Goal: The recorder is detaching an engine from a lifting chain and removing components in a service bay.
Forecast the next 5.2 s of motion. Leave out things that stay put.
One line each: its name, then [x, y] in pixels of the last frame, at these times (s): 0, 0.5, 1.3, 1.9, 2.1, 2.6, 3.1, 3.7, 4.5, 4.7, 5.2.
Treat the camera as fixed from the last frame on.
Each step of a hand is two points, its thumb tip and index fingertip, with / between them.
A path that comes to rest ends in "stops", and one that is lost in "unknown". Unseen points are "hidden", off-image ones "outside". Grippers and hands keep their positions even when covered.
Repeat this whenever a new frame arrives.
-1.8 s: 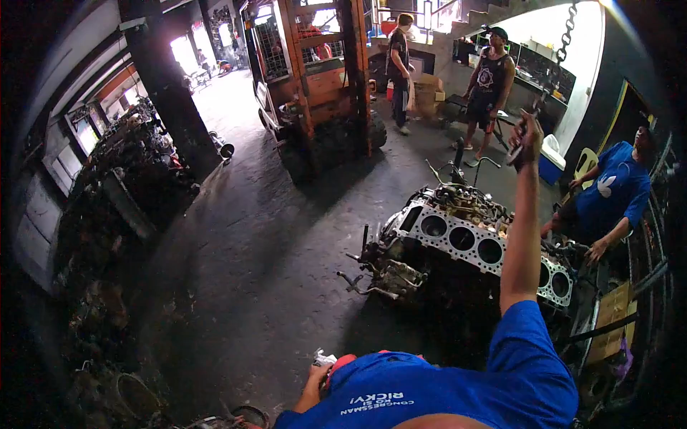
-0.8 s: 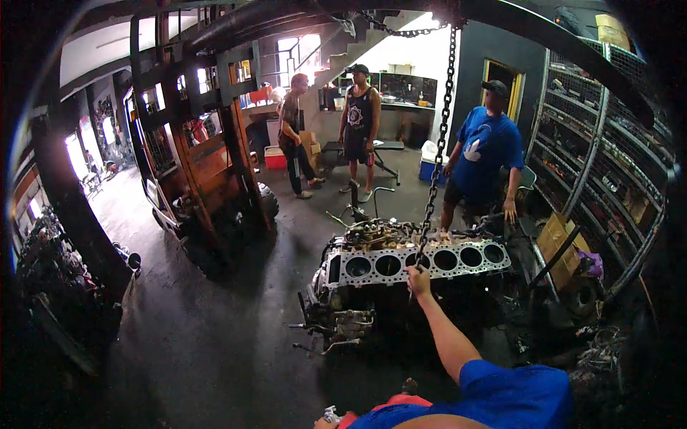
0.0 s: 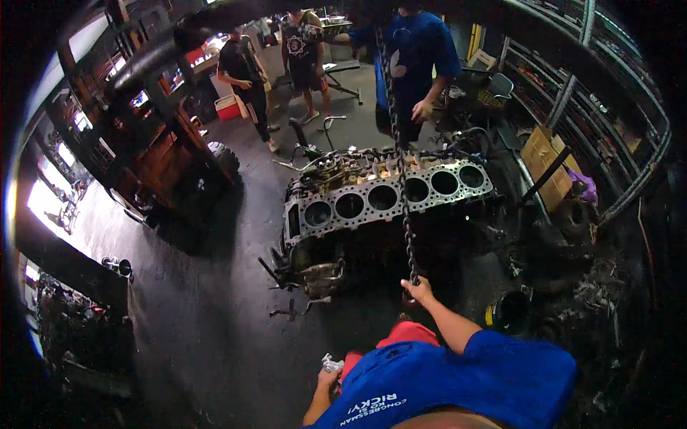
metal lifting chain with hooks: [399, 156] [380, 184] [407, 214] [393, 210] [377, 213] [383, 212] [369, 175] [382, 113] [386, 119] [387, 117] [390, 129]
crumpled white rag: [332, 365] [352, 343] [364, 285] [265, 336] [266, 333] [305, 379] [304, 322] hidden hidden hidden hidden
left hand: [342, 369]/[334, 369] [364, 351]/[341, 345] [363, 299]/[346, 290] [263, 327]/[243, 334] [261, 330]/[252, 330] [299, 370]/[288, 371] [357, 201]/[347, 192] [398, 121]/[393, 105] [388, 132]/[389, 126] [388, 133]/[387, 129] [391, 151]/[386, 151]
right hand: [403, 282]/[411, 286] [422, 286]/[428, 291] [429, 270]/[430, 280] [412, 276]/[414, 290] [402, 275]/[403, 288] [401, 292]/[401, 304] [382, 260]/[381, 270] [431, 203]/[433, 211] [399, 151]/[403, 161] [400, 144]/[400, 151] [392, 177]/[398, 174]

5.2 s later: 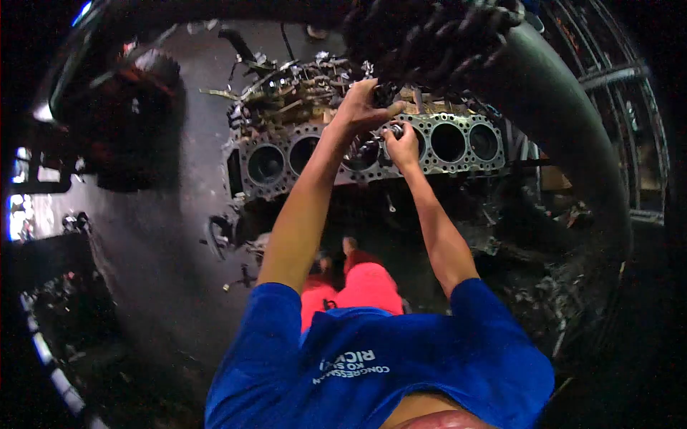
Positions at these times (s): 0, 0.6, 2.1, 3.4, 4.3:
metal lifting chain with hooks: [403, 59] [393, 79] [413, 107] [421, 56] [419, 57]
left hand: [399, 111]/[388, 104] [395, 160]/[387, 144] [403, 95]/[394, 63] [404, 108]/[398, 93] [413, 134]/[419, 95]
right hand: [386, 130]/[395, 125] [380, 143]/[377, 128] [479, 132]/[462, 164] [376, 120]/[384, 111] [392, 108]/[400, 88]

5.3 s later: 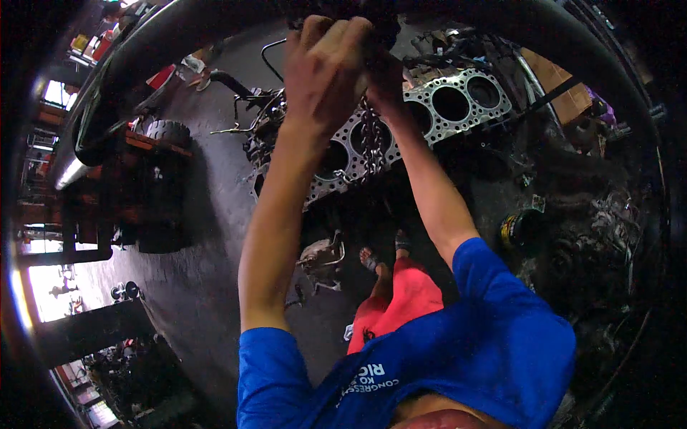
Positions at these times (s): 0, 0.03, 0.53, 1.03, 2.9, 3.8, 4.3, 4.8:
metal lifting chain with hooks: [370, 123] [371, 122] [341, 15] [330, 9] [344, 30] [340, 40] [351, 77] [360, 84]
left hand: [361, 55]/[367, 36] [359, 55]/[364, 36] [343, 53]/[351, 30] [336, 61]/[350, 34] [386, 78]/[366, 62] [345, 72]/[300, 72] [374, 125]/[365, 119] [381, 130]/[377, 130]
right hand: [358, 59]/[355, 60] [355, 61]/[351, 60] [344, 74]/[338, 61] [325, 71]/[329, 60] [338, 118]/[340, 94] [331, 104]/[332, 90] [355, 140]/[350, 133] [381, 155]/[377, 145]

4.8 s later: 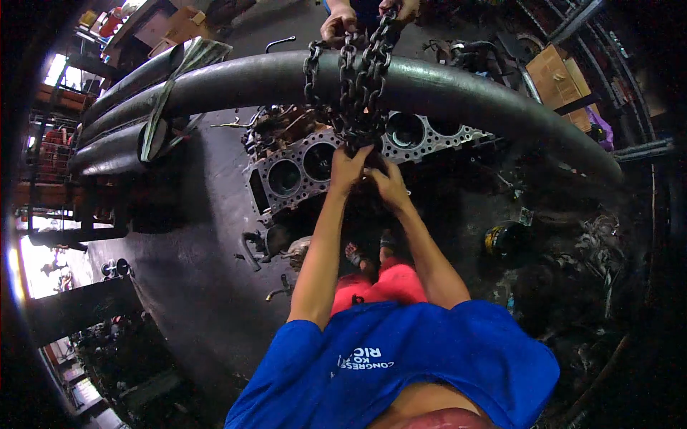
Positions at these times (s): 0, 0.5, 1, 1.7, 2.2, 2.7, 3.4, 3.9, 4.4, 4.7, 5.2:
metal lifting chain with hooks: [360, 97] [376, 102] [358, 114] [371, 114] [380, 120] [377, 123] [401, 68] [408, 80] [393, 91] [406, 70] [377, 117]
left hand: [373, 145]/[371, 143] [391, 161]/[385, 156] [382, 171]/[374, 167] [400, 180]/[384, 155] [375, 171]/[368, 158] [373, 165]/[360, 150] [423, 75]/[396, 64] [395, 13]/[384, 34] outside/[399, 20] outside [337, 134]/[333, 137]
right hand: [372, 167]/[370, 156] [360, 193]/[369, 172] [389, 150]/[395, 144] [367, 84]/[405, 79] [382, 88]/[411, 85] [391, 64]/[392, 71] [403, 37]/[390, 40] outside/[443, 23] outside [427, 43]/[393, 49] [397, 55]/[405, 73]

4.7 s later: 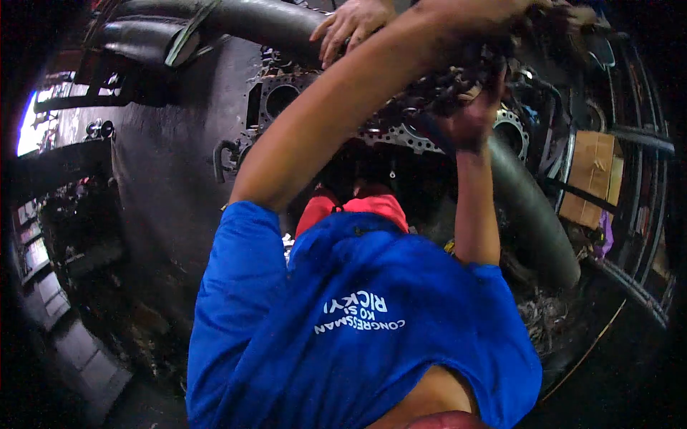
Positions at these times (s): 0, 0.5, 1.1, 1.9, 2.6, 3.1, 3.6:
metal lifting chain with hooks: [445, 84] [387, 111] [345, 97] [366, 78] [388, 63] [377, 69] [369, 73]
left hand: [563, 12]/[541, 29] [340, 103]/[337, 102] [372, 144]/[367, 130] [351, 145]/[346, 133] [352, 168]/[349, 164] [372, 140]/[355, 129] [366, 136]/[363, 136]
right hand: [489, 67]/[448, 50] [447, 61]/[443, 85] [413, 40]/[385, 39] [622, 72]/[608, 53] [466, 27]/[469, 36] [509, 50]/[508, 49] [386, 164]/[390, 159]

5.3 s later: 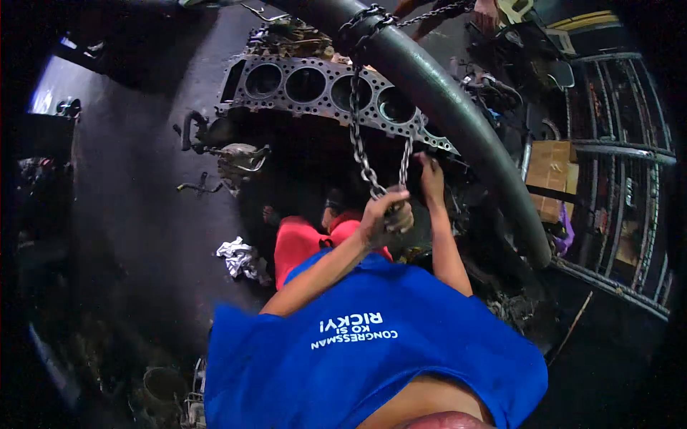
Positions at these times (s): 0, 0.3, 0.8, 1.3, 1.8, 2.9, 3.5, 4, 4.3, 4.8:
metal lifting chain with hooks: [355, 123] [391, 138] [320, 165] [447, 218] [447, 222] [427, 173] [414, 187] [444, 202] [452, 205] [436, 199]
left hand: [403, 191]/[398, 206] [436, 200]/[426, 209] [334, 194]/[335, 199] [266, 222]/[274, 219] [311, 157]/[311, 141] [223, 148]/[219, 146] [331, 177]/[324, 170] [325, 189]/[311, 179] [365, 241]/[356, 239] [342, 278]/[336, 278]
right hand: [423, 154]/[416, 158] [406, 182]/[407, 184] [488, 219]/[474, 227] [556, 321]/[541, 322] [521, 352]/[518, 346] [527, 303]/[522, 294] [503, 306]/[499, 297] [496, 269]/[496, 263] [497, 262]/[496, 252] [486, 261]/[482, 254]

